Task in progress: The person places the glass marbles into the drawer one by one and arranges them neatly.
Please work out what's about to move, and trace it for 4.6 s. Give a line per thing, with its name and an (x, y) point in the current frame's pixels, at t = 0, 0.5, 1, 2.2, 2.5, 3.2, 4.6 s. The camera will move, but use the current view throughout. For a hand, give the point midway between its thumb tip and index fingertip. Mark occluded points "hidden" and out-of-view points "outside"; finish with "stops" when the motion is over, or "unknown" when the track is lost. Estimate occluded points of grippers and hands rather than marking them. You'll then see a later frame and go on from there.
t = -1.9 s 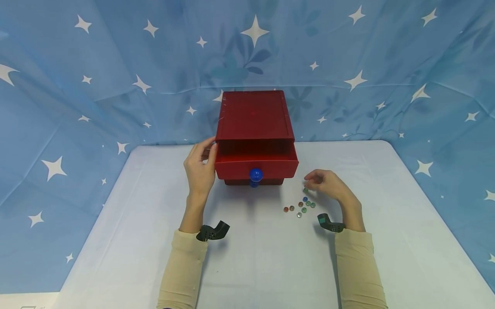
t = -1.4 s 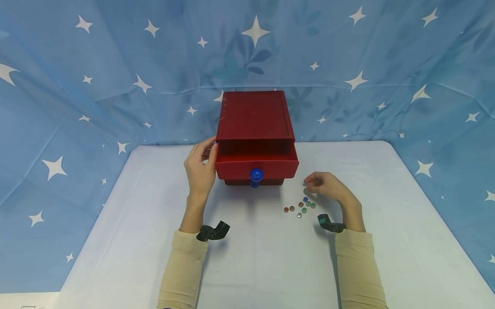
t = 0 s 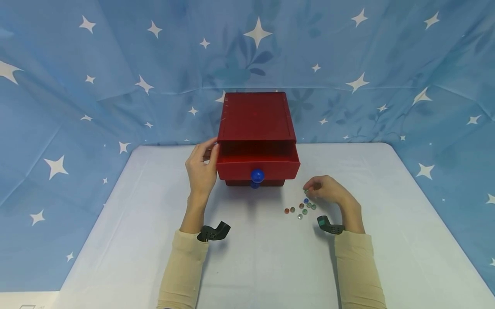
green glass marble: (306, 191) (306, 192) (306, 192) (306, 189) (306, 189) (308, 186) (314, 168)
right hand: (311, 193) (311, 193) (311, 193) (313, 189) (312, 188) (313, 186) (318, 169)

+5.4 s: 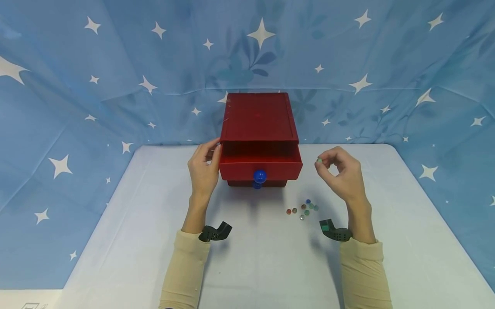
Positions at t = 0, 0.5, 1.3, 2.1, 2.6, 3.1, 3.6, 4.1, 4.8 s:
green glass marble: (319, 160) (317, 154) (303, 154) (298, 156) (286, 160) hidden hidden hidden hidden
right hand: (324, 163) (322, 157) (306, 157) (302, 158) (302, 158) (303, 158) (309, 156) (317, 153) (321, 154)

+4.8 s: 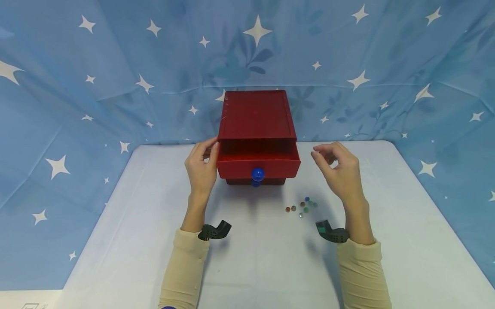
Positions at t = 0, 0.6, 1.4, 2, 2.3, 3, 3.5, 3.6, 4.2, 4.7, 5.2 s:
right hand: (319, 152) (318, 155) (306, 166) (297, 186) (295, 195) (292, 206) (293, 211) (293, 211) (292, 212) (291, 209) (295, 201)

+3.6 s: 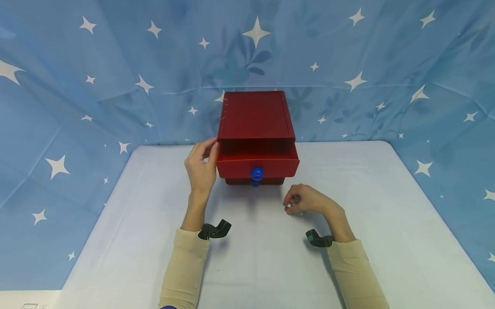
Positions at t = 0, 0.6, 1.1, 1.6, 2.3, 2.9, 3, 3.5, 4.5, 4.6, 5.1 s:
red glass marble: (286, 209) (286, 209) (285, 206) (288, 202) (295, 193) (300, 185) (300, 184) (303, 180) (307, 164) (306, 162) (302, 154)
right hand: (291, 210) (291, 211) (290, 208) (293, 201) (300, 192) (305, 184) (306, 183) (308, 179) (313, 166) (311, 165) (306, 156)

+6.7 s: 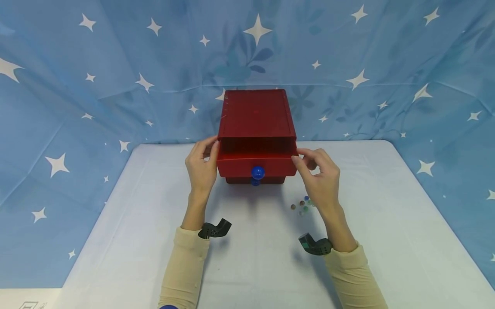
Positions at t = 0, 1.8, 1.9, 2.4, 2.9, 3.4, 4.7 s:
right hand: (300, 155) (315, 152) (315, 152) (317, 154) (313, 158) (310, 161) (303, 177)

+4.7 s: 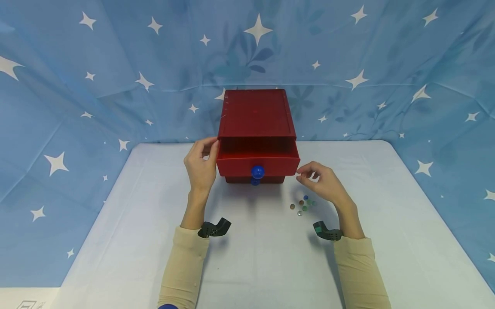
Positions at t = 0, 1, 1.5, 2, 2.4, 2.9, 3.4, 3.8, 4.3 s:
right hand: (303, 176) (309, 183) (310, 188) (311, 193) stops

